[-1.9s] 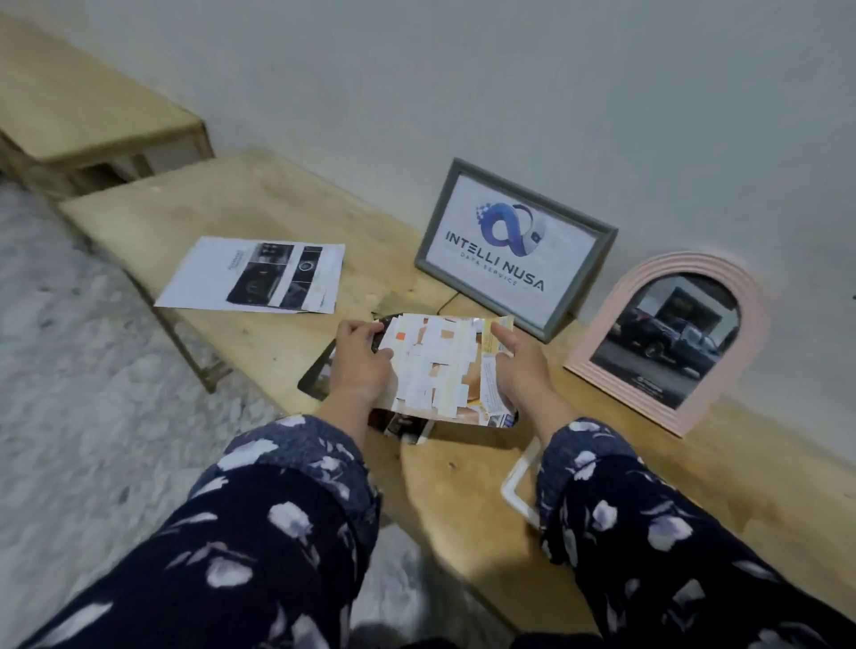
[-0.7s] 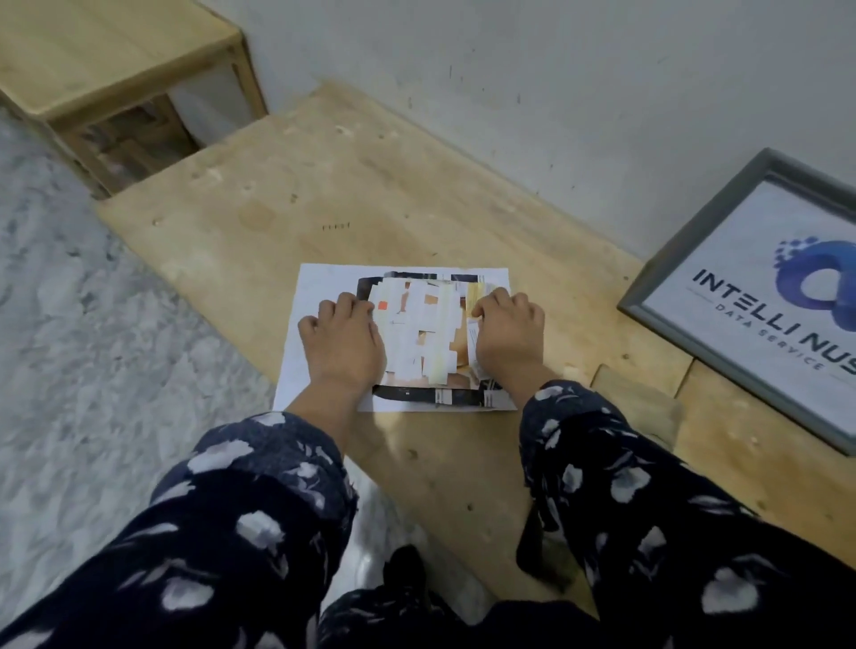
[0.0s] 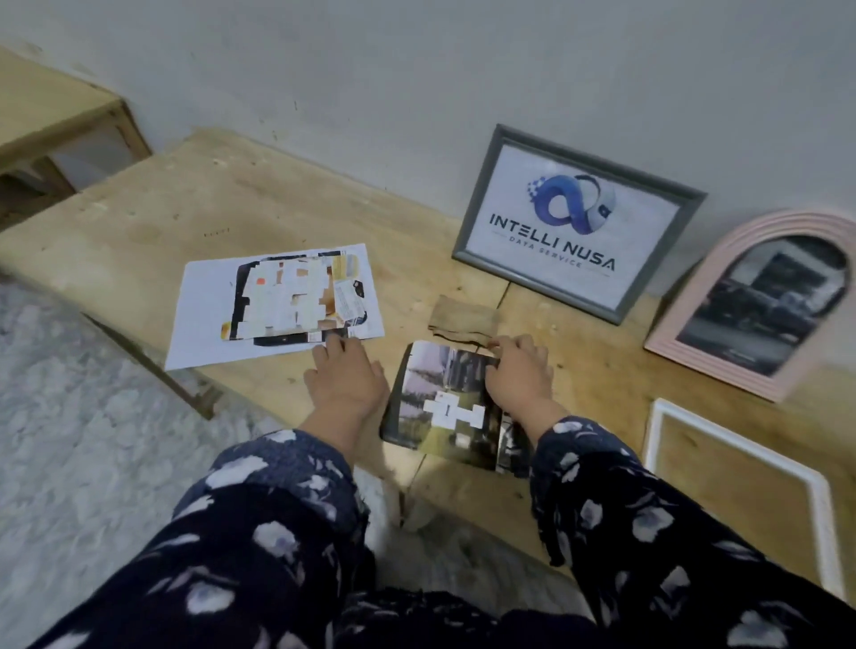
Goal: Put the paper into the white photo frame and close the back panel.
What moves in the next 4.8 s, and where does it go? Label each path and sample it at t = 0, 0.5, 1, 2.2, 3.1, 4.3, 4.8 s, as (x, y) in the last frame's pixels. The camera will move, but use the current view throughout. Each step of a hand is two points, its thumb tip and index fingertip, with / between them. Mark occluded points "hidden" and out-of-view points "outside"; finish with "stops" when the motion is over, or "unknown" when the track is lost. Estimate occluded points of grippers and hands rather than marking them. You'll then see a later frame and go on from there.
car brochure paper: (457, 408) (469, 410) (515, 402) (804, 532) outside outside hidden
brown back panel with stand: hidden outside outside outside outside (700, 455) (699, 473)
left hand: (374, 356)/(353, 344) (408, 405)/(392, 380) (443, 385)/(456, 368) (668, 488)/(654, 447) outside (680, 481)/(654, 421) (666, 493)/(641, 430)
right hand: (495, 364)/(491, 338) (518, 427)/(546, 413) (580, 421)/(588, 399) (805, 537)/(810, 511) outside (833, 563)/(831, 514) (833, 593)/(840, 537)

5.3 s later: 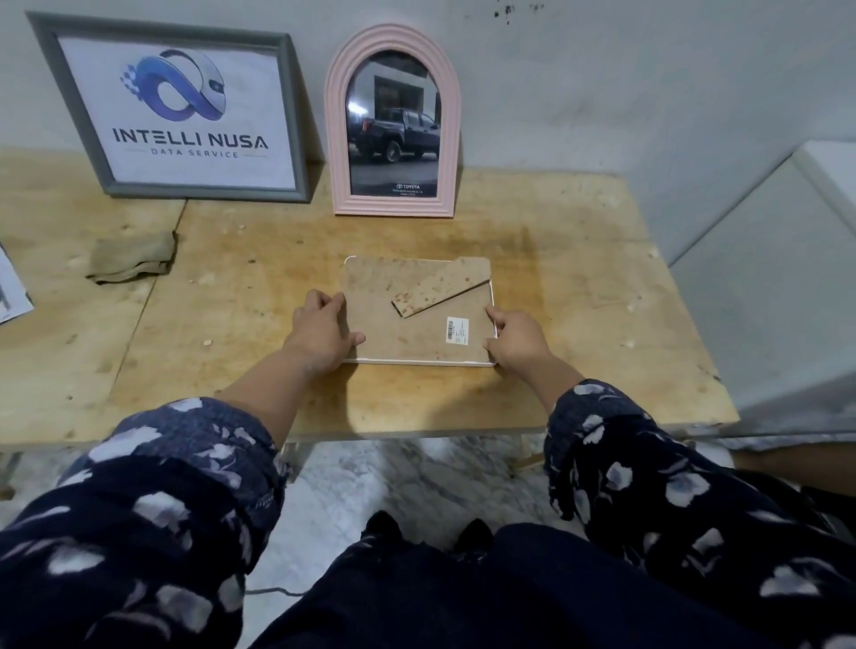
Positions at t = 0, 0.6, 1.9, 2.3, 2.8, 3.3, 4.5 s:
white photo frame: (419, 312) (421, 309) (418, 308) (418, 308) (417, 310) (418, 310) (383, 211)
left hand: (362, 331)/(341, 296) (368, 334)/(347, 289) (366, 348)/(387, 268) (365, 344)/(378, 255) (370, 338)/(357, 272) (370, 338)/(350, 269) (321, 223)/(337, 238)
right hand: (494, 339)/(491, 301) (487, 348)/(490, 282) (491, 347)/(472, 299) (487, 345)/(476, 290) (488, 346)/(484, 266) (490, 347)/(484, 271) (405, 212)/(392, 225)

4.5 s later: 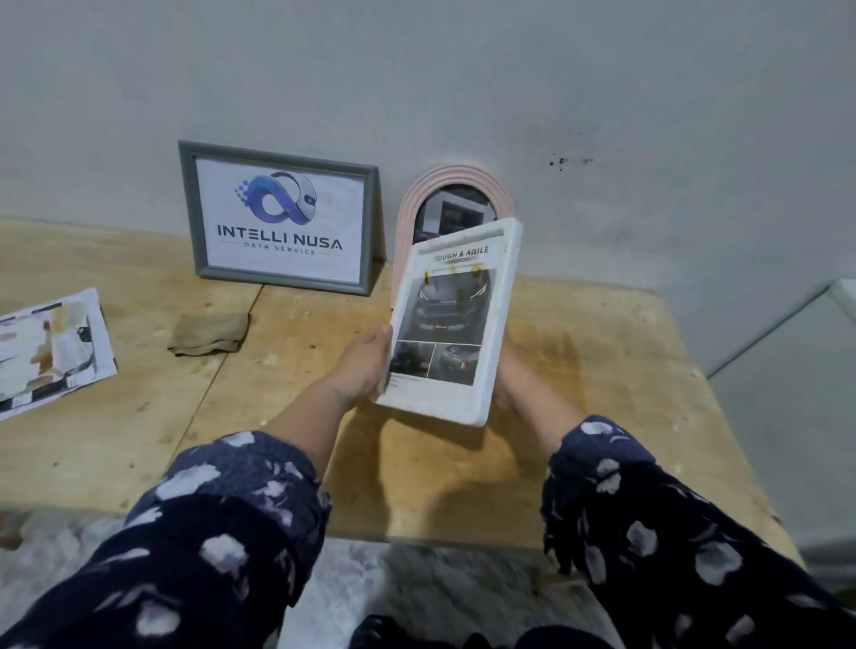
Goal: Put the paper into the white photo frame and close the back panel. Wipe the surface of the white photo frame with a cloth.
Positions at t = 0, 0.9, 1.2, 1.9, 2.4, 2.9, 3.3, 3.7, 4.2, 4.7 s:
car brochure paper: (447, 318) (442, 382) (438, 386) (433, 379) stops
white photo frame: (448, 324) (441, 387) (437, 390) (436, 382) stops
folded tan cloth: (210, 333) (210, 333) (210, 333) (210, 333) (190, 331) (342, 321) (417, 308) (391, 335) (383, 381) (415, 400)
left hand: (387, 324)/(396, 336) (386, 371)/(388, 384) (372, 375)/(373, 387) (218, 391)/(187, 357) (220, 397)/(187, 357) (329, 395)/(313, 357) (396, 439)/(363, 375) (397, 438)/(355, 367) (396, 436)/(349, 366) (397, 443)/(363, 374)
right hand: (466, 324)/(455, 336) (500, 397)/(489, 397) (481, 370)/(489, 366) (262, 347)/(251, 331) (214, 331)/(199, 330) (349, 307)/(347, 299) (418, 304)/(411, 301) (402, 338)/(390, 325) (402, 396)/(376, 367) (434, 380)/(397, 376)

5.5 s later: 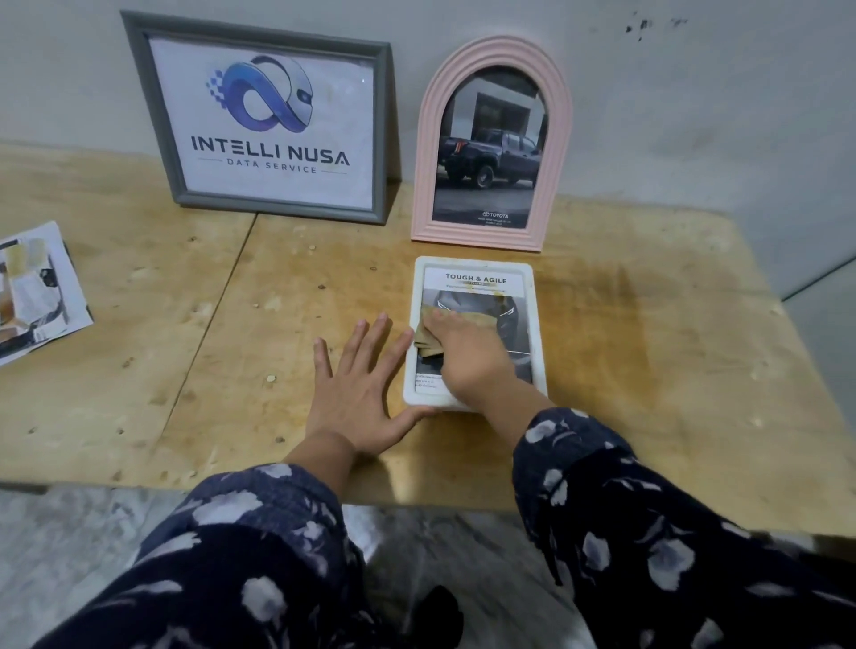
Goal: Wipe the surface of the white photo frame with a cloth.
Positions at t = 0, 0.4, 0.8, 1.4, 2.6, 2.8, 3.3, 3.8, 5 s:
folded tan cloth: (437, 331) (445, 390) (463, 276) (470, 331) (488, 295) (486, 309) (493, 368) (519, 398) (448, 420)
left hand: (432, 398)/(407, 323) (435, 402)/(412, 327) (438, 400)/(412, 328) (436, 399)/(412, 331) (437, 397)/(416, 333) (436, 398)/(417, 332) (437, 399)/(417, 332) (429, 392)/(417, 333) (407, 346)/(413, 335)
right hand: (449, 346)/(427, 307) (451, 392)/(430, 375) (495, 290)/(461, 257) (492, 342)/(458, 303) (508, 312)/(497, 282) (506, 326)/(499, 316) (515, 368)/(509, 364) (537, 428)/(527, 385) (473, 423)/(479, 384)

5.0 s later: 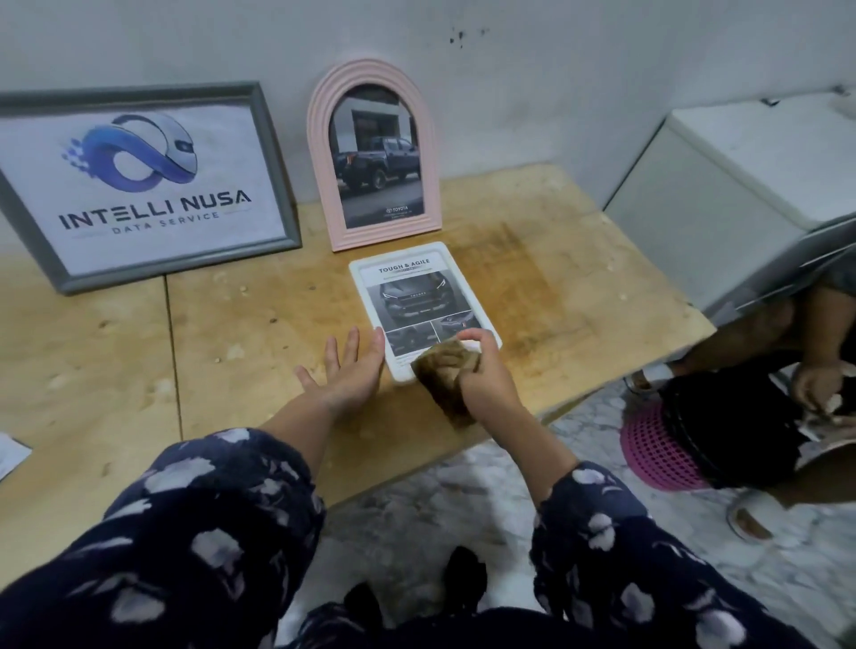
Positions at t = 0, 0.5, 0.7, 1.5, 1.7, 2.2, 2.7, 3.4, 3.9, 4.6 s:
car brochure paper: (420, 306) (420, 306) (420, 306) (420, 306) (420, 306) (420, 306) (418, 310) (412, 326) (416, 320) (415, 319)
folded tan cloth: (445, 375) (473, 249) (453, 223) (441, 261) (451, 283) (489, 332) (500, 261) (448, 256) (416, 253) (452, 278)
left hand: (382, 337)/(375, 329) (448, 370)/(417, 327) (452, 355)/(412, 323) (464, 358)/(404, 316) (464, 356)/(399, 316) (466, 355)/(402, 313) (389, 313)/(352, 291) (368, 299)/(351, 292) stops
right hand: (462, 370)/(454, 340) (475, 279)/(472, 240) (454, 242)/(459, 216) (469, 261)/(431, 241) (475, 293)/(440, 271) (515, 340)/(472, 326) (494, 226)/(487, 223) (370, 260)/(360, 268) (425, 244)/(416, 254) (454, 252)/(456, 256)

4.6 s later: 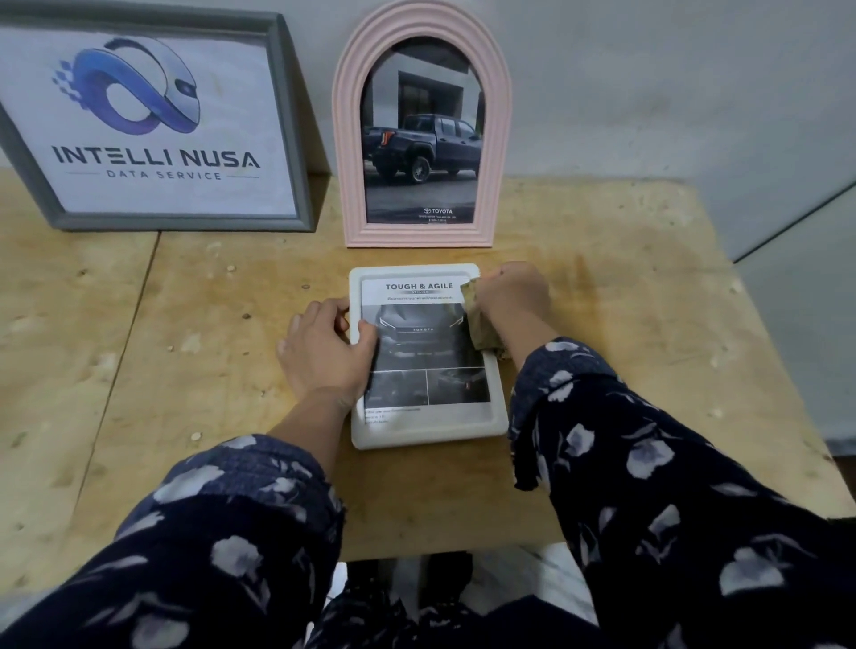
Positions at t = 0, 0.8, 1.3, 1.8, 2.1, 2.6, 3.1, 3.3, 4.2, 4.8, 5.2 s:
car brochure paper: (423, 351) (425, 353) (425, 362) (420, 355) (421, 353) (418, 352) (418, 349) (425, 349) (374, 335) outside outside
white photo frame: (424, 355) (425, 358) (427, 361) (423, 357) (424, 355) (420, 355) (418, 353) (426, 354) (376, 340) outside outside
folded tan cloth: (479, 318) (521, 430) (418, 318) (405, 282) (412, 290) (423, 299) (428, 357) (421, 389) (469, 379) (108, 367) (123, 405)
left hand: (361, 319)/(352, 307) (365, 318)/(353, 307) (362, 318)/(356, 306) (364, 315)/(356, 303) (363, 315)/(356, 303) (365, 318)/(359, 303) (365, 318)/(358, 304) (367, 317)/(360, 305) (284, 327)/(278, 302) outside outside
right hand: (494, 285)/(492, 293) (527, 376)/(515, 381) (420, 280)/(438, 265) (423, 297)/(410, 288) (440, 293)/(429, 284) (454, 306)/(435, 297) (451, 368)/(434, 331) (452, 397)/(427, 363) (471, 355)/(471, 332) (157, 366)/(157, 341) outside/(20, 314)

